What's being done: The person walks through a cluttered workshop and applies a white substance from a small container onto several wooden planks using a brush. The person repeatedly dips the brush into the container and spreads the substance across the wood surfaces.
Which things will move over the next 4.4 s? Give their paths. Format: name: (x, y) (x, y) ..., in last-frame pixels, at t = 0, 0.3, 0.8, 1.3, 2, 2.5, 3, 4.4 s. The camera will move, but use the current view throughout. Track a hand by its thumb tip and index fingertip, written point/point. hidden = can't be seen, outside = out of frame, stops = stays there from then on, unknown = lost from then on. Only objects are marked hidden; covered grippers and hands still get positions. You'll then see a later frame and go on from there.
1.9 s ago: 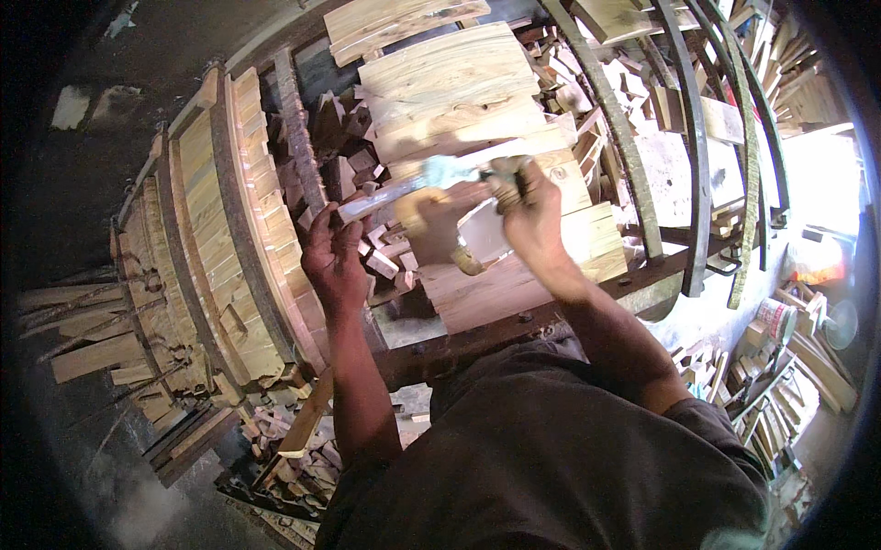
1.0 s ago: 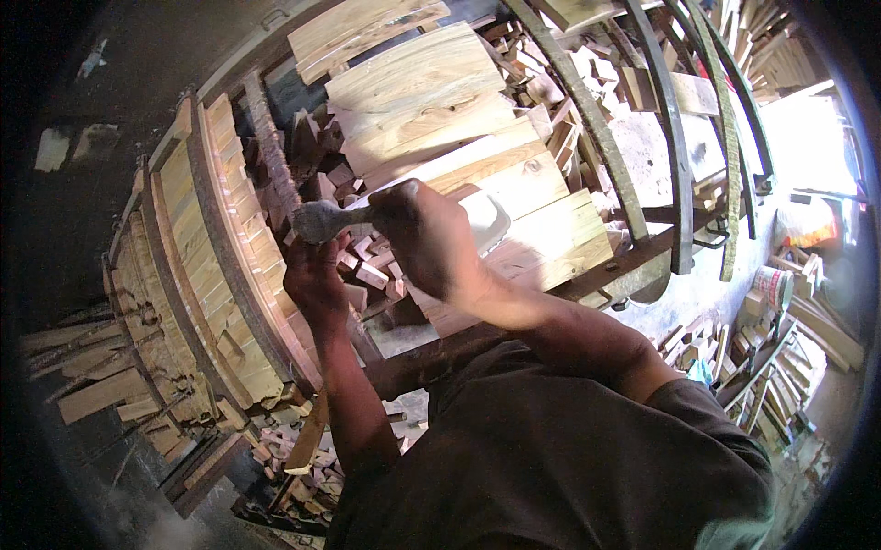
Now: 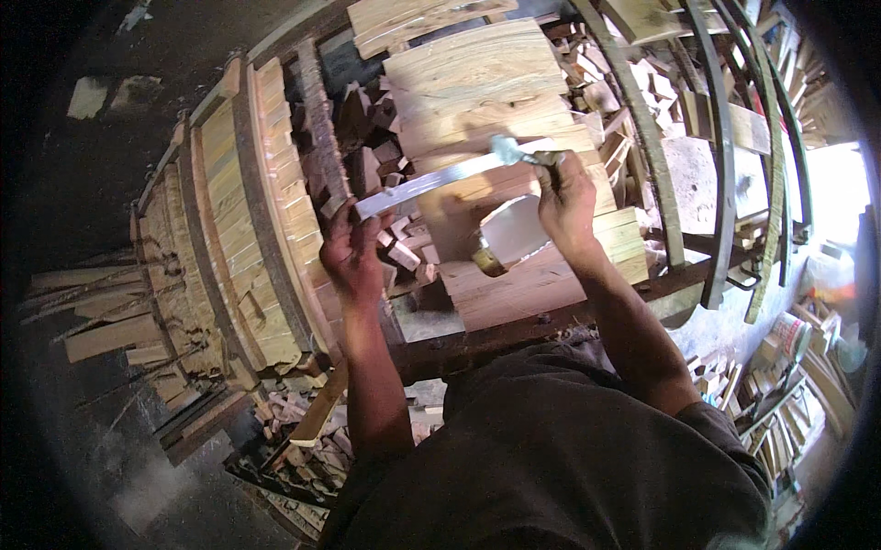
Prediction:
glue brush: (523, 154) (384, 189) (664, 148) (657, 154) (656, 135) (663, 146) (545, 233) (549, 223)
narrow knotty wooden plank: (452, 173) (431, 172) (465, 169) (470, 166) (461, 164) (462, 158) (458, 148) (443, 27)
left hand: (371, 216)/(361, 195) (374, 215)/(368, 198) (372, 214)/(366, 195) (372, 207)/(361, 186) (364, 205)/(351, 187) (362, 196)/(353, 183) (356, 189)/(345, 171) (365, 69)/(367, 76)
right hand: (540, 168)/(542, 159) (466, 173)/(442, 173) (684, 147)/(684, 142) (679, 174)/(679, 166) (688, 156)/(679, 154) (688, 157)/(680, 162) (573, 212)/(582, 188) (517, 24)/(518, 19)

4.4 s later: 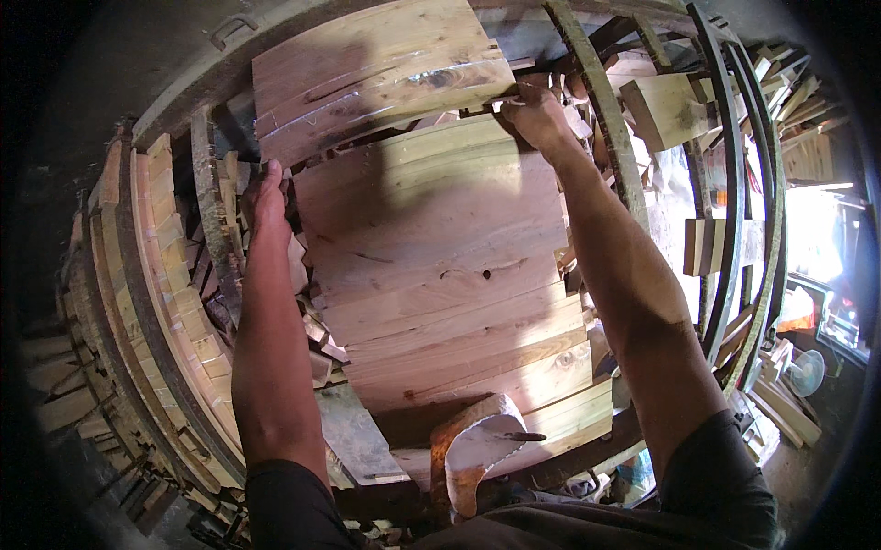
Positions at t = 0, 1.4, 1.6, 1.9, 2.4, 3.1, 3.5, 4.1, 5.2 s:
glue brush: (515, 436) (515, 436) (515, 436) (515, 436) (509, 440) (511, 470) (529, 475) (535, 475) outside
narrow knotty wooden plank: (385, 111) (382, 130) stops
narrow pale wooden strip: (399, 148) (458, 455) (482, 481) (496, 481) (434, 424) (435, 428) (442, 433) (447, 443) (453, 459)
left hand: (273, 164)/(278, 171) (296, 493)/(241, 450) (322, 524)/(259, 485) (342, 524)/(286, 497) (337, 468)/(302, 437) (344, 469)/(327, 448) (348, 472)/(327, 448) (355, 480)/(329, 457) (366, 490)/(336, 470)
right hand: (496, 105)/(497, 92) (637, 397)/(642, 340) (647, 422)/(662, 349) (648, 425)/(668, 358) (521, 402)/(523, 391) (524, 424)/(524, 422) (544, 423)/(542, 430) (552, 427)/(552, 433) (535, 493)/(532, 490)

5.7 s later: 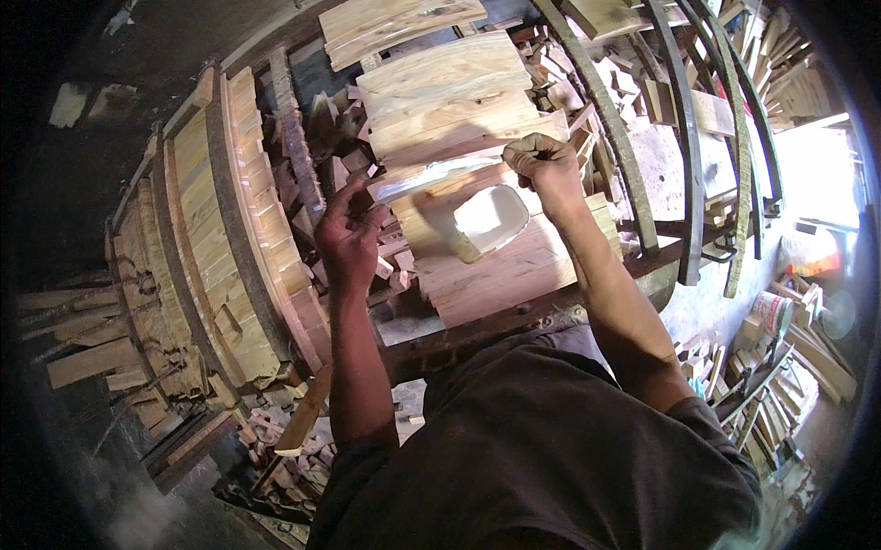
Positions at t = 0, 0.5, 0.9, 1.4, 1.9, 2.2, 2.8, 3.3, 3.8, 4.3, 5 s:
glue brush: (482, 158) (526, 144) (542, 139) (471, 160) (490, 144) (457, 147) (516, 147) (545, 138) (506, 198) (527, 219) (527, 219)
narrow pale wooden strip: (443, 170) (446, 165) (446, 163) (447, 163) (443, 167) (437, 166) (443, 166) (442, 163) (436, 168) (439, 148) (414, 45)
left hand: (381, 209)/(363, 184) (370, 204)/(352, 179) (366, 200)/(346, 178) (376, 202)/(350, 173) (379, 203)/(331, 170) (377, 199)/(328, 169) (365, 204)/(322, 180) (360, 204)/(347, 188) (351, 208)/(344, 193) (349, 196)/(341, 185) (348, 80)/(347, 87)
right hand: (505, 154)/(507, 155) (548, 149)/(549, 145) (568, 144)/(572, 142) (488, 173)/(498, 164) (501, 158)/(508, 147) (481, 160)/(490, 150) (533, 156)/(538, 149) (559, 148)/(564, 143) (524, 206)/(533, 197) (540, 134)/(543, 124) (493, 36)/(491, 27)

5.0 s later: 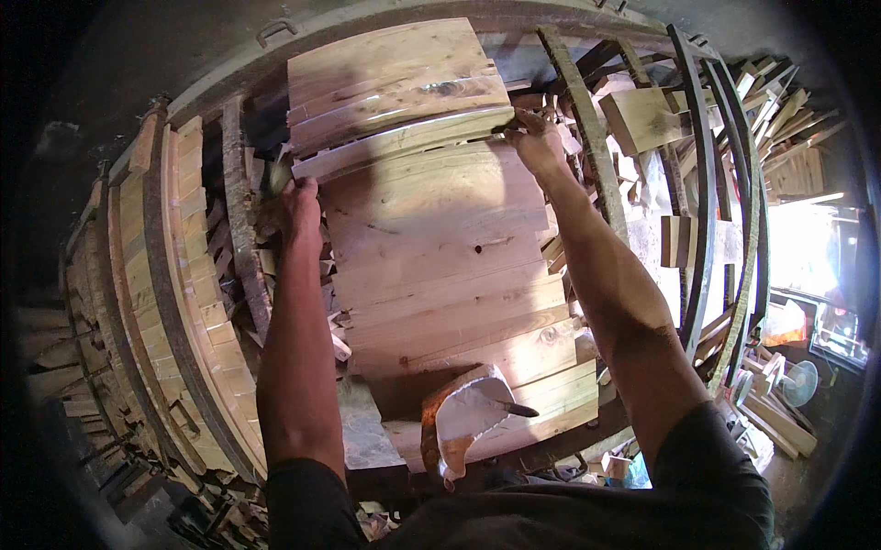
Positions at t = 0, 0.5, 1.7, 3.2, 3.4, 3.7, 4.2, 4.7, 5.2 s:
glue brush: (512, 407) (512, 407) (512, 407) (494, 392) (495, 390) (513, 396) (542, 419) (437, 426) (400, 406)
wide wooden board: (427, 197) (427, 197) (416, 193) (465, 330) (466, 333) (466, 330) (469, 340) (465, 349) (447, 357)
left hand: (310, 175)/(308, 180) (322, 167)/(298, 172) (312, 190)/(309, 189) (365, 352)/(350, 329) (364, 351)/(351, 331) (366, 350)/(355, 330) (371, 354)/(359, 333) (374, 355)/(365, 337) (377, 360)/(364, 338)
right hand: (506, 132)/(504, 117) (500, 131)/(500, 112) (508, 148)/(513, 147) (501, 398)/(499, 387) (514, 381)/(513, 380) (543, 385)/(531, 396) (575, 409)/(566, 412) (486, 407)/(484, 406) (431, 384)/(440, 373)

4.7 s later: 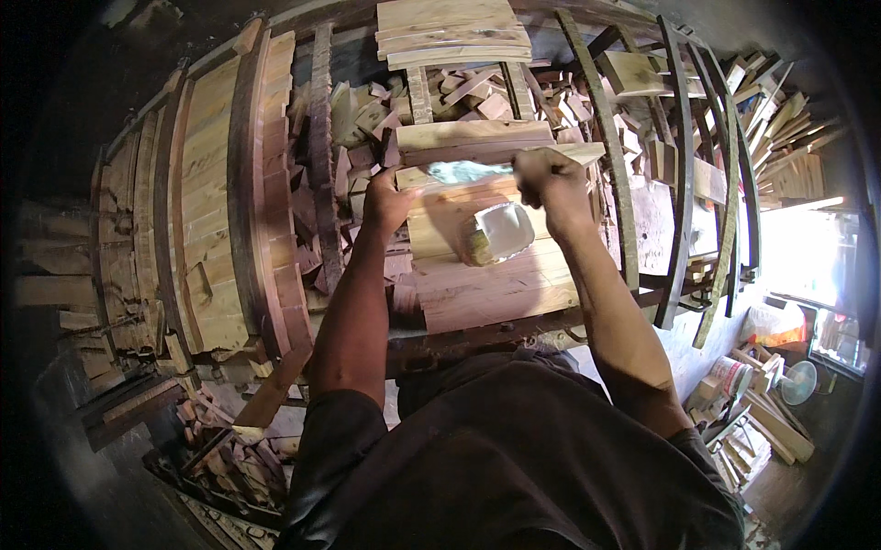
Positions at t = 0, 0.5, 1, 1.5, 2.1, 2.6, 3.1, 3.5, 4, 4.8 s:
glue brush: (482, 170) (454, 168) (534, 152) (597, 146) (556, 150) (415, 167) (432, 168) (642, 152) (490, 177) (516, 250)
left hand: (419, 190)/(414, 175) (421, 192)/(415, 174) (415, 193)/(409, 173) (413, 192)/(406, 175) (419, 192)/(410, 173) (422, 194)/(417, 180) (422, 194)/(417, 176) (421, 194)/(416, 178) (413, 196)/(402, 178) (411, 200)/(399, 189)
right hand: (519, 157)/(517, 169) (479, 151)/(484, 152) (567, 141)/(573, 142) (626, 149)/(624, 140) (582, 159)/(585, 151) (440, 177)/(442, 154) (464, 175)/(467, 163) (659, 162)/(661, 155) (531, 188)/(531, 176) (566, 215)/(583, 197)

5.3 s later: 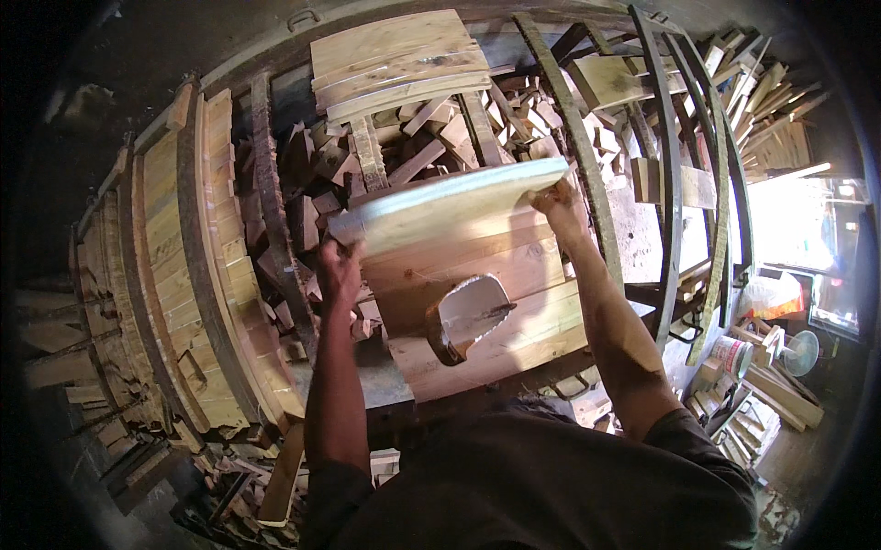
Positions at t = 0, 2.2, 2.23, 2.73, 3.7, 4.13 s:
glue brush: (496, 311) (496, 311) (496, 311) (496, 311) (468, 278) (465, 282)
wide wooden board: (449, 206) (425, 139) stops
wooden plank with dark knot hole: hidden (441, 194) (442, 194) (449, 237) (448, 254) (452, 254)
left hand: (361, 240)/(350, 233) (355, 208)/(352, 209) (357, 209)/(354, 207) (362, 267)/(349, 246) (353, 282)/(345, 262) (356, 274)/(349, 255)
right hand: (530, 195)/(533, 177) (517, 169)/(517, 173) (518, 171)/(518, 174) (544, 226)/(542, 205) (473, 307)/(475, 296) (466, 312)/(467, 307)

